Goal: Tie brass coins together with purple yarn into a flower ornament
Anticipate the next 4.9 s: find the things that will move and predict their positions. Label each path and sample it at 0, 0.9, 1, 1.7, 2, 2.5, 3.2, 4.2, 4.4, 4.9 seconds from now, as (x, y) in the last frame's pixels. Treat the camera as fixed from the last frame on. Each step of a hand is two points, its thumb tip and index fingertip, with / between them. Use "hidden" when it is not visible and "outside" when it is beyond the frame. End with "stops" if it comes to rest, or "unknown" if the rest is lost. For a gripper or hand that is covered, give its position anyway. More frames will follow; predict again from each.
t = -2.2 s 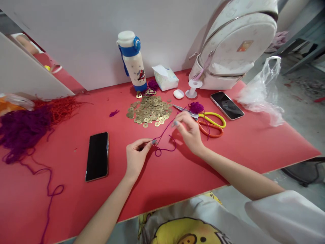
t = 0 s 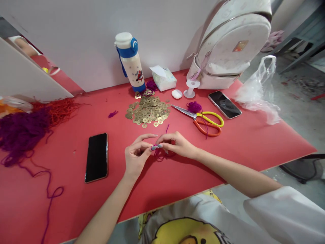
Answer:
purple yarn strand: (157, 149) (152, 145) (152, 146) (155, 146) (156, 144) (160, 143) (160, 143) (158, 144) stops
left hand: (155, 145)/(155, 151) (150, 139)/(151, 141) (147, 139)/(148, 140) (152, 142)/(154, 143) (154, 143)/(156, 145) (156, 144)/(159, 144) (155, 144)/(158, 144) (154, 144)/(157, 145) (156, 145)/(160, 147) (157, 145)/(160, 148)
right hand: (158, 146)/(157, 149) (159, 143)/(155, 141) (157, 151)/(151, 147) (153, 150)/(157, 155) (158, 150)/(157, 155) (163, 137)/(164, 144) (163, 135)/(163, 141) (159, 143)/(159, 144) stops

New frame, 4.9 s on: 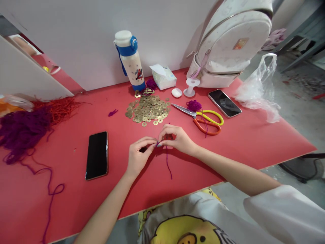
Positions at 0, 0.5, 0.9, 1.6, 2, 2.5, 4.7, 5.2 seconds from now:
left hand: (156, 143)/(159, 146) (155, 142)/(157, 142) (155, 142)/(157, 142) (153, 142)/(153, 140) (157, 145)/(158, 145) (155, 144)/(156, 143) stops
right hand: (156, 143)/(160, 143) (162, 132)/(163, 130) (172, 127)/(167, 128) (155, 145)/(156, 145) (157, 147)/(153, 146) (157, 144)/(152, 136) outside (160, 147)/(161, 142)

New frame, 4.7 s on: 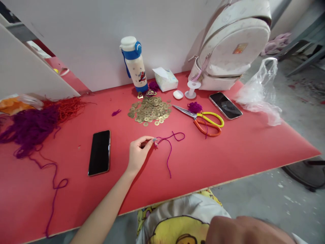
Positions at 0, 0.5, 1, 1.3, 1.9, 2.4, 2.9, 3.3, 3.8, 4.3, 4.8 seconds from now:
purple yarn strand: (162, 140) (159, 143) (158, 141) (156, 140) (155, 145) (164, 144) (150, 140) (150, 141) (150, 140) (155, 145) (153, 148)
left hand: (154, 140)/(156, 141) (155, 141)/(156, 143) (154, 140)/(155, 143) (153, 140)/(155, 142) (151, 139)/(152, 143) (160, 150)/(161, 153) (147, 136)/(148, 137) (147, 136)/(149, 138) (147, 137)/(148, 138) (153, 140)/(154, 141) (151, 140)/(153, 142)
right hand: outside (160, 146)/(162, 141) (156, 149)/(155, 142) (157, 144)/(157, 148) (155, 148)/(158, 156) (168, 123)/(173, 135) (166, 129)/(159, 127) (158, 149)/(151, 143) (157, 149)/(151, 140) (155, 150)/(156, 157) (155, 160)/(160, 163)

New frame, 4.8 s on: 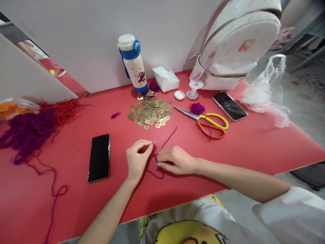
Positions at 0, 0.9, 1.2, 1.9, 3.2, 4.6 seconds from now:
purple yarn strand: (155, 152) (160, 150) (162, 145) (162, 145) (163, 145) (163, 148)
left hand: (153, 144)/(155, 145) (159, 147)/(161, 149) (159, 146)/(161, 146) (158, 146)/(161, 147) (160, 147)/(162, 147) (162, 152)/(163, 154)
right hand: (157, 165)/(162, 168) (163, 150)/(164, 149) (168, 137)/(169, 136) (165, 139)/(162, 140) (168, 135)/(170, 134) (162, 150)/(163, 153)

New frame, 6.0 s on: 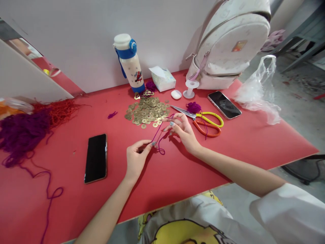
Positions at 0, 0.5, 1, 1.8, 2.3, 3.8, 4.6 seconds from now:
purple yarn strand: (156, 140) (156, 140) (160, 149) (165, 146) (156, 144) (153, 151) (154, 147)
left hand: (153, 143)/(153, 143) (153, 143)/(154, 147) (160, 152)/(161, 155) (161, 155)/(163, 157) (151, 143)/(152, 146) stops
right hand: (171, 123)/(173, 120) (154, 155)/(154, 151) (159, 145)/(160, 151) (166, 129)/(173, 139) (168, 126)/(160, 132) (156, 160)/(154, 164) (156, 156)/(152, 163)

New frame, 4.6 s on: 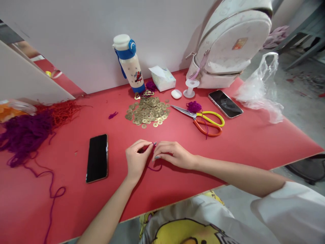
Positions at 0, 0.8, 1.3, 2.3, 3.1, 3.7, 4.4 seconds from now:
purple yarn strand: (154, 147) (159, 144) (159, 145) (160, 148) (161, 146) (162, 144) (155, 143)
left hand: (153, 144)/(154, 147) (157, 145)/(159, 145) (155, 145)/(159, 146) (157, 146)/(160, 149) (158, 146)/(160, 147) (158, 147)/(159, 146) (154, 144)/(153, 142)
right hand: (156, 155)/(152, 163) (164, 137)/(161, 144) (159, 143)/(158, 142) (157, 150)/(160, 145) (160, 146)/(163, 141) (180, 109)/(171, 116) (158, 145)/(157, 143)

